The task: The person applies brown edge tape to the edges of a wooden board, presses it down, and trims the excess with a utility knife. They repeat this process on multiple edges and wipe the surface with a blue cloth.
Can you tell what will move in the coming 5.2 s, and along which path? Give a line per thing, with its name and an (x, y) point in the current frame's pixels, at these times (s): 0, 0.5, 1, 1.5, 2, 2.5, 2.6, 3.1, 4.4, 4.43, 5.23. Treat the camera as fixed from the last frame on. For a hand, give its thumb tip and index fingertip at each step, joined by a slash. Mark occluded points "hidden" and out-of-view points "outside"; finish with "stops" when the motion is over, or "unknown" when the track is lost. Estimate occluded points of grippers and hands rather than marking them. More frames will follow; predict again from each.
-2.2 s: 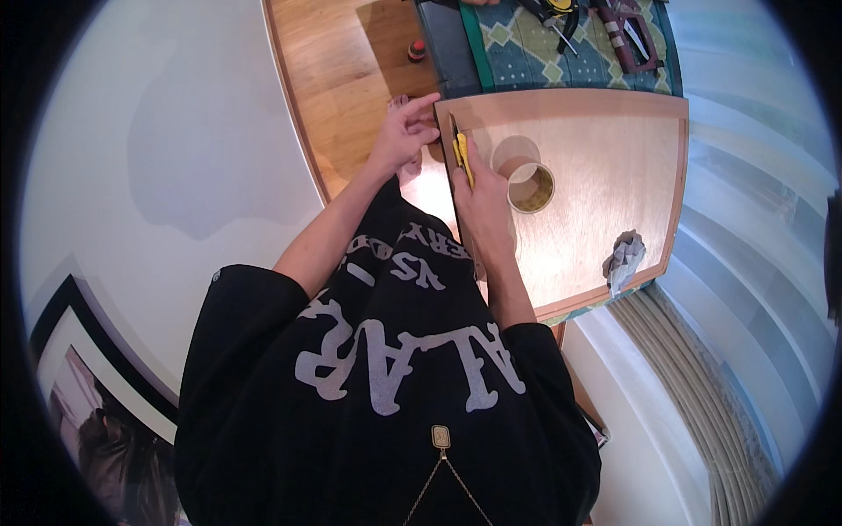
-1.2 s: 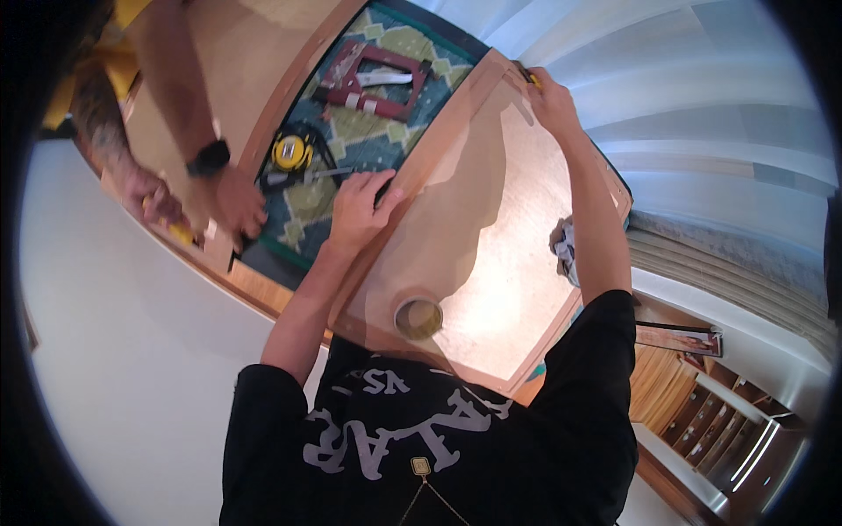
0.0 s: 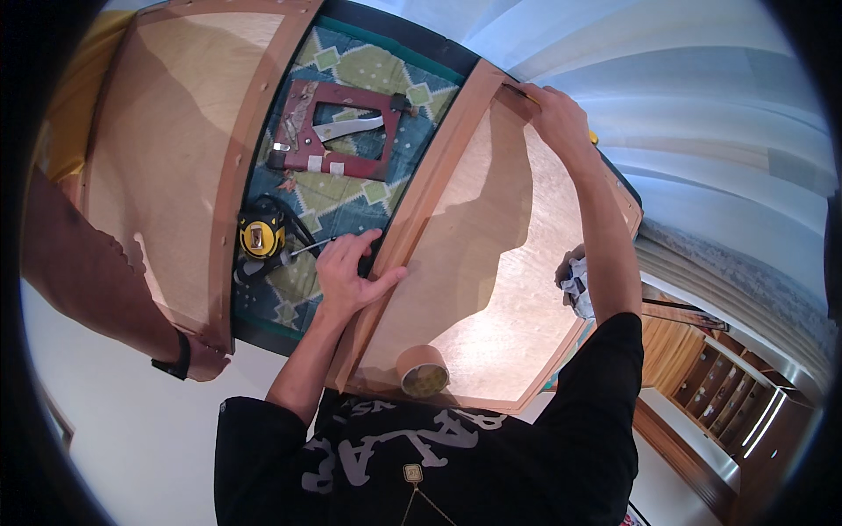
yellow utility knife: (529, 95) (576, 187) (580, 204) stops
blue and grey cloth: (574, 281) (574, 281) (474, 324) (364, 232) (357, 241) (348, 168) (357, 135) (408, 43) (284, 375) (281, 373) (403, 117)
left hand: (403, 269)/(377, 237) (381, 260)/(369, 256) (460, 349)/(456, 319) (365, 239)/(367, 219) (367, 248)/(375, 233) (405, 174)/(411, 166) (414, 146)/(423, 138) (461, 62)/(467, 55) (328, 375)/(332, 370) (328, 376)/(332, 370) (451, 118)/(451, 110)
right hand: (531, 103)/(522, 86) (576, 198)/(584, 168) (493, 308)/(490, 292) (476, 299)/(488, 288) (473, 302)/(489, 290) (467, 307)/(485, 290) (465, 308)/(484, 291) (462, 311)/(484, 293) (467, 302)/(487, 287) (466, 304)/(486, 288) (457, 313)/(483, 290)

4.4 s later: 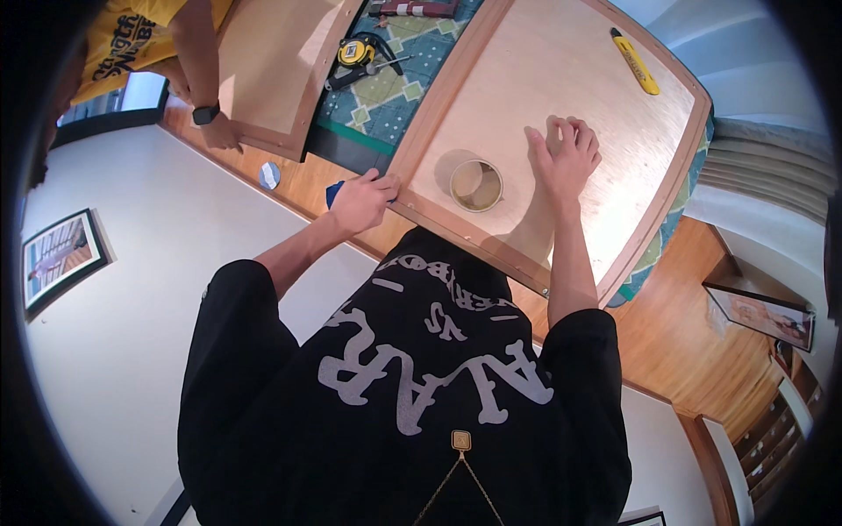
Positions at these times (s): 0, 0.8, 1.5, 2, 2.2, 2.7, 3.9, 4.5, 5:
roll of brown tape: (475, 184) (475, 184) (475, 184) (475, 184) (475, 184) (477, 186) (415, 270) (481, 256) (485, 260)
blue and grey cloth: (339, 193) outside (456, 14) (361, 208) (360, 213) (460, 84) (529, 86) stops
left hand: (384, 205)/(390, 199) outside (495, 25)/(499, 19) (401, 204)/(400, 201) (402, 206)/(401, 199) (470, 67)/(461, 43) (459, 255)/(462, 252) (534, 264)/(538, 261) (530, 267)/(542, 266)
right hand: (532, 136)/(553, 126) (522, 141)/(550, 128) (524, 137)/(550, 126) (524, 130)/(550, 116) (524, 129)/(549, 115) (493, 160)/(496, 151) (399, 249)/(403, 253) (474, 237)/(481, 229) (479, 242)/(482, 228)

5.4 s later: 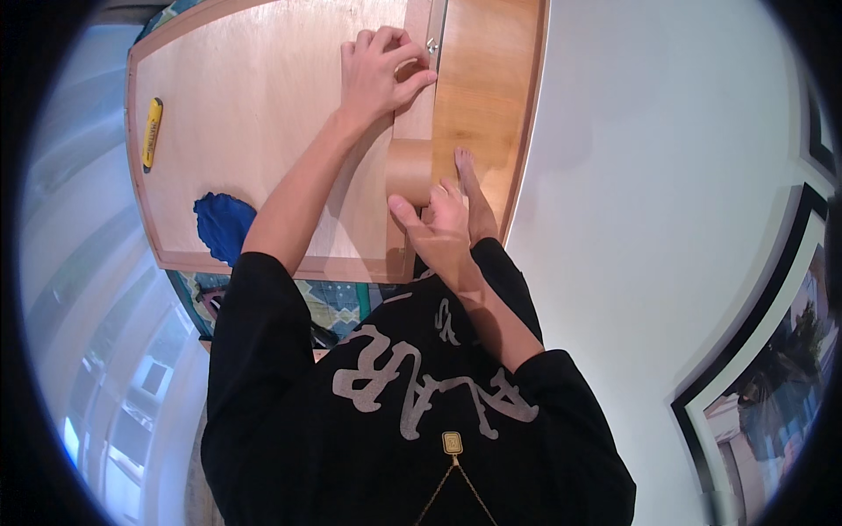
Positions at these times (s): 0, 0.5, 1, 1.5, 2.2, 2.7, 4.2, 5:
yellow utility knife: (151, 133) (151, 133) (151, 133) (151, 133) (151, 133) (151, 133) (151, 133) (306, 125)
roll of brown tape: (409, 172) (400, 265) (401, 306) (393, 314) (396, 315) stops
strip of brown tape: (414, 109) (405, 177) (408, 211) (406, 211) (405, 208) (407, 212) (397, 217) (397, 217)
left hand: (434, 78)/(421, 62) (434, 70)/(423, 61) (433, 69)/(421, 58) (433, 69)/(420, 57) (416, 158)/(417, 82) (416, 156)/(417, 78) (406, 271)/(334, 224) (392, 259)/(327, 239)
right hand: (393, 198)/(399, 187) (394, 278)/(390, 274) (399, 318)/(415, 278) (382, 295)/(372, 288) (385, 290)/(375, 284) (388, 290)/(378, 286) (194, 111)/(171, 110) (319, 112)/(316, 119)

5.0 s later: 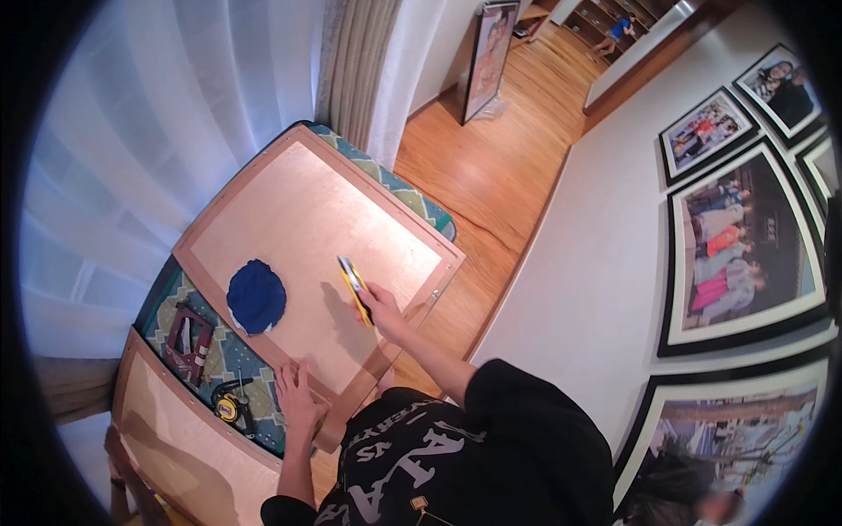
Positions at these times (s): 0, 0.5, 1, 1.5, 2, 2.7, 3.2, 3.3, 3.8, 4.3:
yellow utility knife: (355, 289) (370, 387) (353, 421) (349, 423) (347, 424) (413, 376) (436, 297) stops
roll of brown tape: (329, 434) (333, 432) (324, 429) (324, 429) (325, 428) (276, 385) (282, 355) stops
left hand: (331, 407)/(302, 363) (347, 422)/(323, 407) (345, 416)/(324, 402) (344, 419)/(326, 404) (345, 417)/(325, 402) (311, 378)/(295, 359) (333, 414)/(311, 402) (332, 412)/(310, 405) (326, 407)/(312, 409) (333, 413)/(322, 414)
right hand: (359, 289)/(352, 291) (371, 386)/(368, 373) (363, 425)/(355, 405) (357, 428)/(349, 408) (357, 429)/(349, 410) (404, 384)/(414, 375) (423, 302)/(433, 294) stops

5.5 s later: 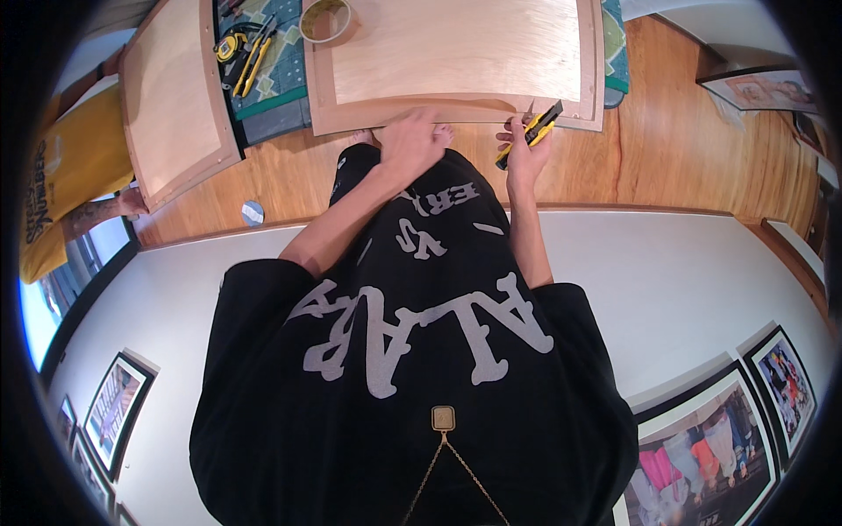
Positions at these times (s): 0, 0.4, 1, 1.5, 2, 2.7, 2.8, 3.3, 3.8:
yellow utility knife: (533, 133) (557, 159) (357, 148) (354, 139) (355, 157) outside outside outside outside
blue and grey cloth: hidden outside outside outside outside outside outside outside (384, 153)
left hand: (438, 135)/(432, 119) (517, 140)/(520, 117) (363, 102)/(369, 94) (375, 102)/(380, 99) (382, 103)/(385, 99) (346, 126)/(353, 111) (344, 133)/(350, 119) (341, 133)/(339, 117) (378, 114)/(377, 104)
right hand: (516, 118)/(525, 120) (553, 144)/(558, 143) (346, 164)/(362, 158) (338, 150)/(354, 149) (338, 168)/(351, 167) outside outside outside (394, 127)/(403, 126)

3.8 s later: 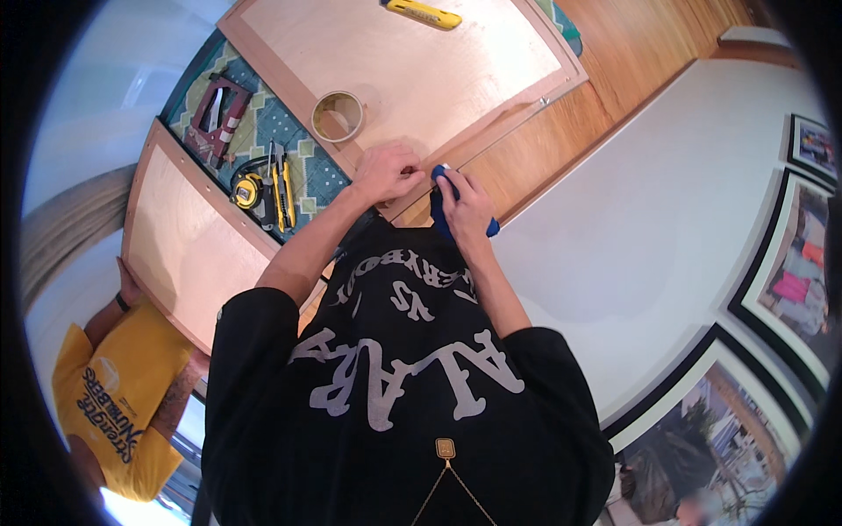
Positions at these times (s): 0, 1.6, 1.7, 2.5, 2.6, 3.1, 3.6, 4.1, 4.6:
blue and grey cloth: (450, 204) (519, 144) (507, 153) (423, 220) (454, 174) (407, 213) (552, 92) (577, 104) (577, 102)
left hand: (421, 176)/(413, 170) (416, 156)/(401, 145) (417, 155)/(402, 144) (420, 149)/(404, 133) (418, 153)/(402, 137) (411, 150)/(399, 133) (402, 153)/(388, 143) (534, 131)/(524, 116) (531, 125)/(518, 118)
right hand: (442, 179)/(448, 173) (515, 114)/(521, 114) (502, 120)/(507, 120) (408, 193)/(410, 188) (449, 150)/(452, 148) (390, 191)/(396, 189) (552, 62)/(561, 66) (555, 92)/(571, 87) (553, 99)/(564, 90)

